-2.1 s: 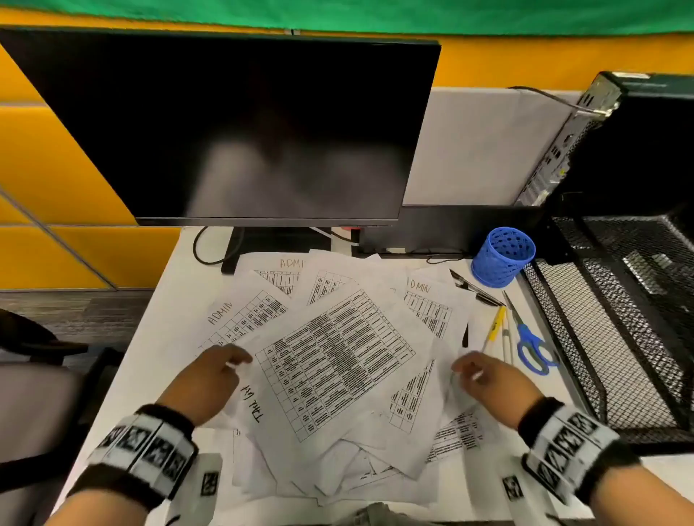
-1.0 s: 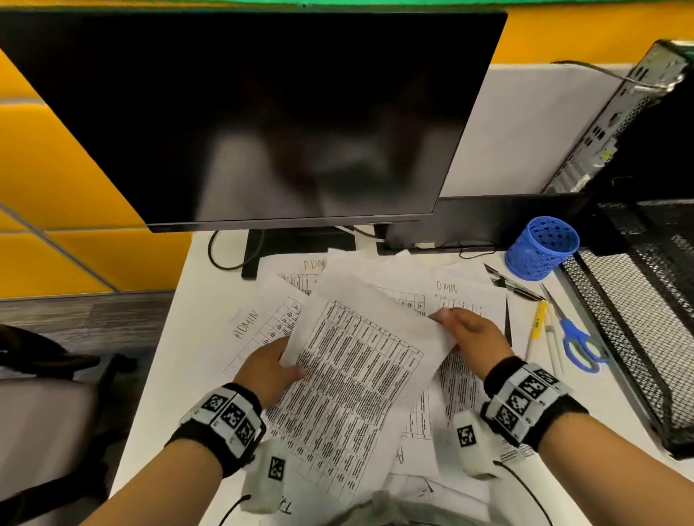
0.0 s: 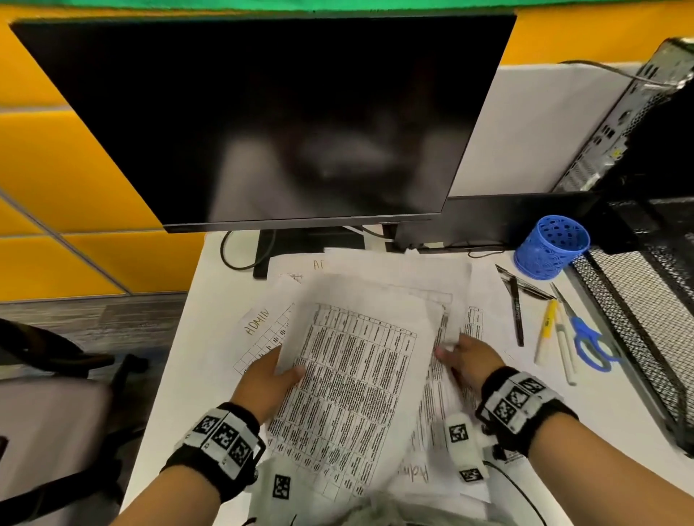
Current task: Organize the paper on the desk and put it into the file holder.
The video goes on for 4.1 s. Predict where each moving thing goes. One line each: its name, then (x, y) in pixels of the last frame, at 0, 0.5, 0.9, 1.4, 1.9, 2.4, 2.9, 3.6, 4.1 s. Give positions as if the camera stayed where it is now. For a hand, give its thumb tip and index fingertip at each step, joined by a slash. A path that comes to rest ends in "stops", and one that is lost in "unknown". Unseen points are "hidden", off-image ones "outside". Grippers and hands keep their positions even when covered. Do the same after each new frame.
paper stack labeled Task List: (347, 390) (355, 395) (342, 380) (304, 299) (371, 298) (425, 294) (443, 301) (440, 299) (446, 271)
left hand: (305, 364)/(303, 361) (317, 362)/(317, 352) (298, 349)/(297, 341) (251, 289)/(249, 267) (312, 266)/(309, 244) (341, 248)/(339, 231) (374, 282)/(373, 258) (360, 298)/(359, 278) (378, 309)/(373, 280)
right hand: (437, 350)/(432, 342) (486, 362)/(512, 355) (484, 368)/(504, 371) (456, 343)/(474, 318) (436, 271)/(449, 239) (469, 270)/(484, 222) (484, 288)/(500, 261) (460, 328)/(474, 305) (507, 335)/(509, 312)

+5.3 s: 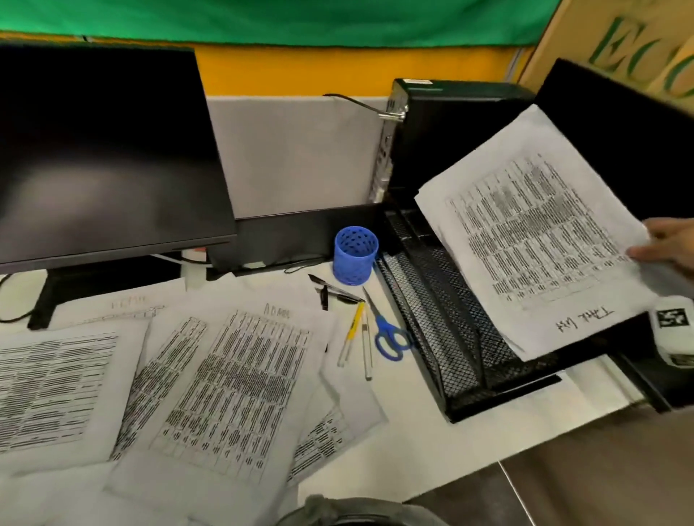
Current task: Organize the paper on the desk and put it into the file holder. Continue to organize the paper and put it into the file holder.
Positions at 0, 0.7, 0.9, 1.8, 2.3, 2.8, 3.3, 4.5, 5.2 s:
paper stack labeled ADMIN: (236, 390) (236, 390) (236, 390) (252, 386) (257, 402) (223, 422) (149, 378) (166, 360) (173, 310)

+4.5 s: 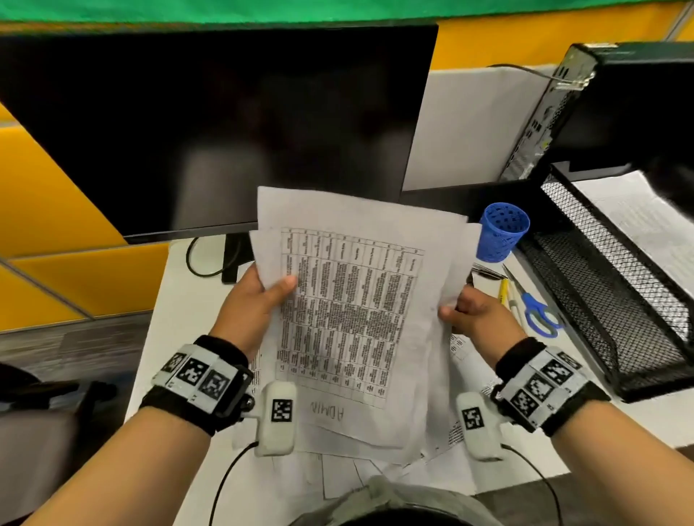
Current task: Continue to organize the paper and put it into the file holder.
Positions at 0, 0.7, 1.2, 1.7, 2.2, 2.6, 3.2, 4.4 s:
paper stack labeled ADMIN: (347, 317) (376, 270) (377, 280) (366, 269) (384, 256) hidden hidden (633, 214)
left hand: (293, 278)/(296, 257) (319, 251)/(296, 211) (322, 281)/(305, 255) (318, 288)/(307, 267) (353, 283)/(352, 263) unknown
right hand: (441, 314)/(428, 296) (443, 270)/(453, 233) (428, 305)/(432, 271) (441, 305)/(447, 282) (485, 312)/(475, 302) unknown

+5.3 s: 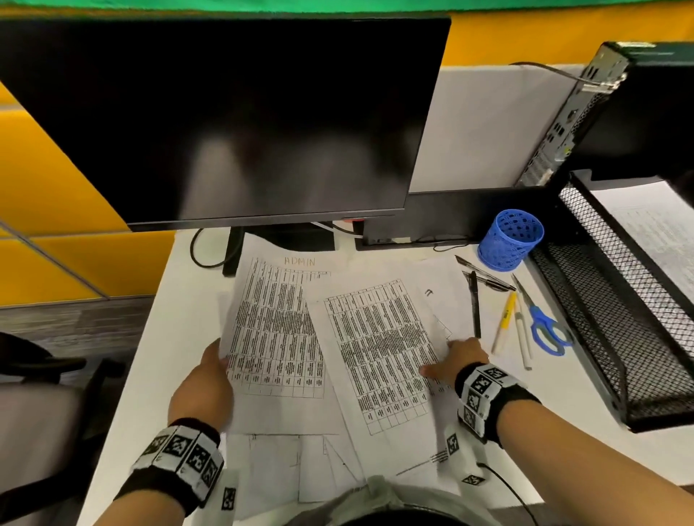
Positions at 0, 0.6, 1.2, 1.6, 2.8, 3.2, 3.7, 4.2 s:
paper stack with printed tables: (363, 352) (349, 293) (291, 361) (316, 372) (334, 306) (355, 248) (356, 269) (359, 271)
left hand: (220, 362)/(225, 349) (240, 358)/(257, 347) (246, 357)/(237, 355) (256, 388)/(255, 388) (283, 285)/(248, 246) (281, 256)/(260, 228) (265, 266)/(270, 246) (295, 302)/(298, 278)
right hand: (416, 367)/(449, 355) (381, 348)/(384, 345) (398, 368)/(395, 350) (452, 346)/(473, 310) (439, 252)/(429, 232) (419, 253)/(422, 222) (412, 299)/(409, 267) (424, 320)/(423, 287)

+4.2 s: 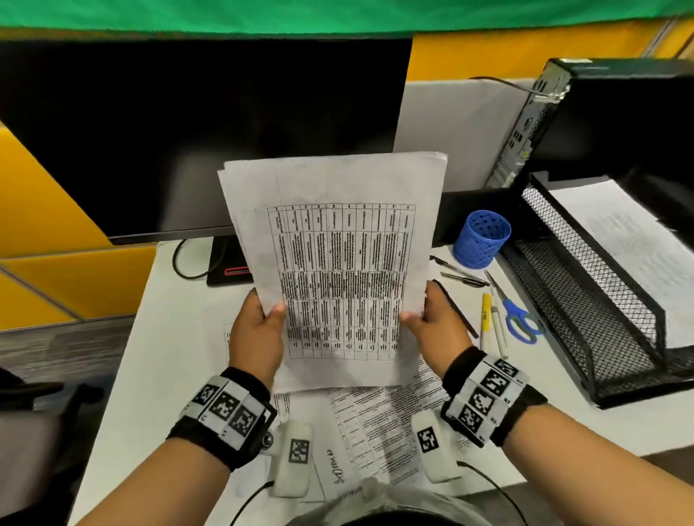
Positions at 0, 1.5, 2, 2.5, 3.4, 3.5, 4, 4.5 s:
paper stack with printed tables: (342, 273) hidden hidden (627, 240) stops
paper stack labeled Admin 12: (380, 428) (380, 428) (380, 428) (380, 428) (380, 425) (377, 427) (336, 360) (380, 360)

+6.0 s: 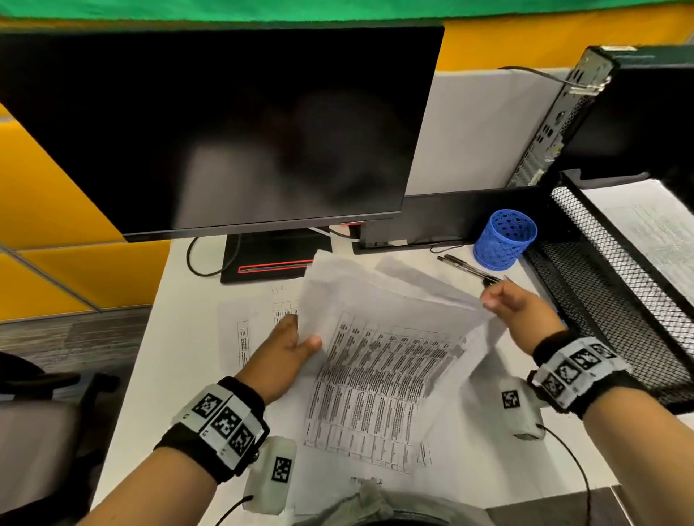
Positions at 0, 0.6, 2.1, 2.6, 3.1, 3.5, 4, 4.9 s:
paper stack labeled Admin 12: (380, 374) (375, 306) (401, 260) hidden hidden hidden (662, 237) (662, 237)
loose printed table sheets: (249, 331) (249, 331) (249, 331) (249, 331) (249, 331) (249, 331) (249, 331) (361, 379)
left hand: (318, 334)/(323, 322) (303, 276)/(298, 256) (347, 303)/(347, 283) unknown
right hand: (488, 307)/(482, 307) (453, 268)/(443, 248) (477, 333)/(467, 317) unknown

